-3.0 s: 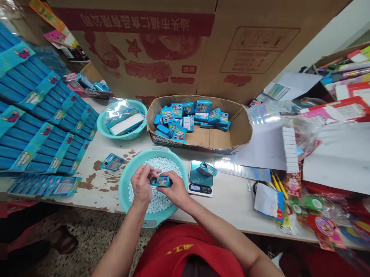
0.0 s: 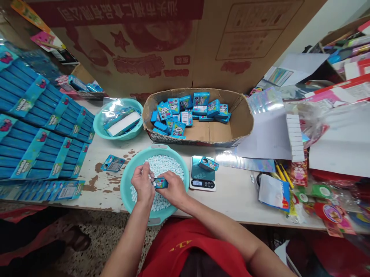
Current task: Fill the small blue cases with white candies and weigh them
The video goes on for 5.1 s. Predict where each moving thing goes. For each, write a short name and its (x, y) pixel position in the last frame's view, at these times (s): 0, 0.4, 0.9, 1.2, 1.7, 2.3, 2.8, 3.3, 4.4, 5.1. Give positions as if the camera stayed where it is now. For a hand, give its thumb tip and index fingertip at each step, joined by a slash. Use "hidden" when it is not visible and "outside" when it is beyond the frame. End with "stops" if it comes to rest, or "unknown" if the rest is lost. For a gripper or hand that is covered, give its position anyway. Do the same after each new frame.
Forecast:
small blue candy case: (160, 183) (169, 187) (235, 194) (247, 198) (244, 193) (238, 194) (241, 196) (242, 193) (236, 194) (240, 195)
handful of white candies: (151, 178) (143, 175) (200, 155) (197, 155) (191, 154) hidden hidden hidden hidden hidden
left hand: (149, 161)/(148, 168) (140, 162)/(142, 169) (199, 141)/(196, 151) (206, 138)/(203, 148) (186, 139)/(187, 149) (165, 175)/(165, 177) (215, 164)/(212, 163) (193, 154)/(194, 153) (167, 183)/(166, 182) (202, 157)/(206, 161)
right hand: (157, 187)/(157, 178) (166, 197)/(169, 183) (232, 196)/(235, 190) (245, 199)/(247, 195) (242, 194)/(245, 190) (235, 194)/(239, 189) (238, 196)/(242, 192) (240, 193)/(244, 190) (233, 193)/(238, 189) (238, 194)/(242, 191)

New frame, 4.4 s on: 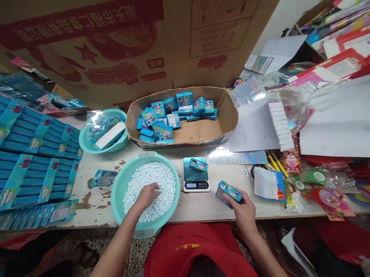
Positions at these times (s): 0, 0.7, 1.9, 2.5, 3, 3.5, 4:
small blue candy case: (198, 165) (198, 165) (198, 165) (201, 165) (91, 201) (92, 200) (93, 198)
small blue candy case: (229, 193) (233, 194) (233, 194) (233, 193) (202, 169) (197, 169) (197, 169)
left hand: (159, 191)/(158, 190) (190, 161)/(194, 164) (167, 171)/(169, 169) (198, 169)/(201, 159) (93, 199)/(81, 202) unknown
right hand: (225, 193)/(231, 188) (231, 194)/(236, 189) (229, 194)/(234, 189) (231, 196)/(235, 189) (199, 174)/(202, 165) (202, 175)/(208, 162) (208, 174)/(212, 165)

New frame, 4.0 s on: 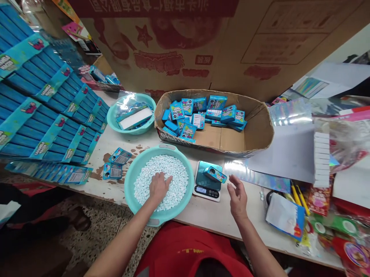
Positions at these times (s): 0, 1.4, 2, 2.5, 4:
small blue candy case: (214, 175) (171, 185) (170, 186) (217, 176) (216, 177)
small blue candy case: (188, 132) (188, 132) (188, 132) (188, 132) (187, 200)
left hand: (170, 177)/(164, 176) (155, 164)/(157, 171) (149, 163)/(149, 170) (167, 172)/(163, 164) (178, 196)/(179, 188)
right hand: (227, 183)/(230, 176) (168, 189)/(171, 180) (170, 191)/(174, 182) (215, 179)/(220, 174) (188, 220)/(194, 190)

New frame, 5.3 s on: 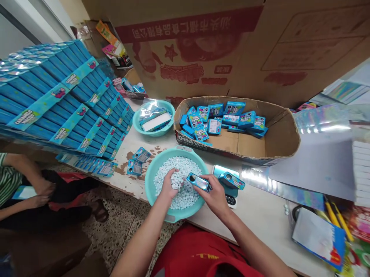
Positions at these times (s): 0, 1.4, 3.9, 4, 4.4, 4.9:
small blue candy case: (198, 182) (186, 179) (193, 177) (192, 176) (183, 181) (185, 178)
right hand: (196, 185)/(199, 178) (184, 185)/(185, 174) (191, 180)/(194, 171) (190, 179)/(193, 171) (182, 186)/(183, 177) (182, 185)/(183, 175)

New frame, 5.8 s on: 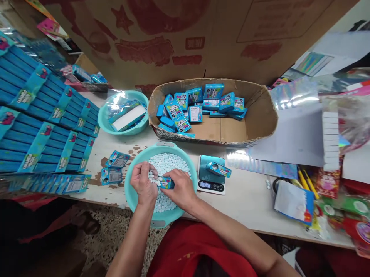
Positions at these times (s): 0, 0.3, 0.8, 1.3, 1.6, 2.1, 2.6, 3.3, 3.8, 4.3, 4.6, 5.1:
small blue candy case: (219, 170) (219, 170) (219, 170) (219, 170) (219, 170) (219, 170) (218, 170) (178, 183) (189, 180) (216, 170) stops
small blue candy case: (165, 182) (168, 183) (169, 181) (176, 185) (185, 188) (252, 194) stops
left hand: (149, 161)/(149, 167) (149, 161)/(153, 168) (145, 163)/(149, 168) (169, 179)/(167, 170) (177, 179)/(177, 179) (172, 177)/(172, 174) (173, 173)/(174, 173) (160, 168)/(166, 168) (165, 169)/(170, 172) (165, 173)/(164, 170) (164, 173)/(163, 171) (170, 172)/(168, 170)
right hand: (162, 186)/(162, 176) (166, 187)/(166, 177) (168, 188)/(169, 176) (171, 193)/(173, 180) (182, 194)/(185, 183) (253, 196)/(259, 191) (218, 174)/(224, 168) (177, 186)/(179, 176) (189, 187)/(193, 174) (216, 175)/(220, 168) (229, 181)/(236, 169) (258, 194)/(259, 188)

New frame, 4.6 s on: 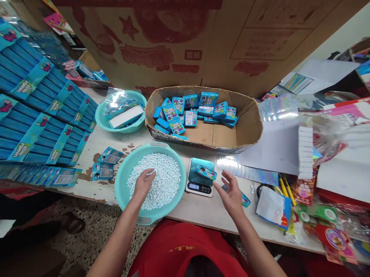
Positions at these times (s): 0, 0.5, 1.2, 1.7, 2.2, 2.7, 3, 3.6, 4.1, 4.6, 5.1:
small blue candy case: (206, 173) (206, 173) (206, 173) (200, 174) (179, 180) (201, 175) (206, 173) (206, 173) (206, 173) (210, 174) (201, 190)
left hand: (155, 172)/(154, 170) (161, 171)/(160, 169) (169, 176)/(168, 172) (165, 166)/(172, 165) (160, 168)/(167, 168) (164, 171)/(163, 168) (163, 172)/(162, 169) (178, 169)/(177, 162) (199, 168)/(207, 161) (209, 180)/(215, 169) (183, 173)/(194, 171)
right hand: (215, 183)/(223, 172) (240, 196)/(242, 191) (238, 201)/(240, 195) (198, 178)/(202, 170) (177, 184)/(180, 175) (201, 181)/(206, 172) (206, 177)/(210, 170) (259, 204)/(261, 198) (253, 215)/(252, 206) (241, 206)/(252, 197) (199, 198)/(203, 191)

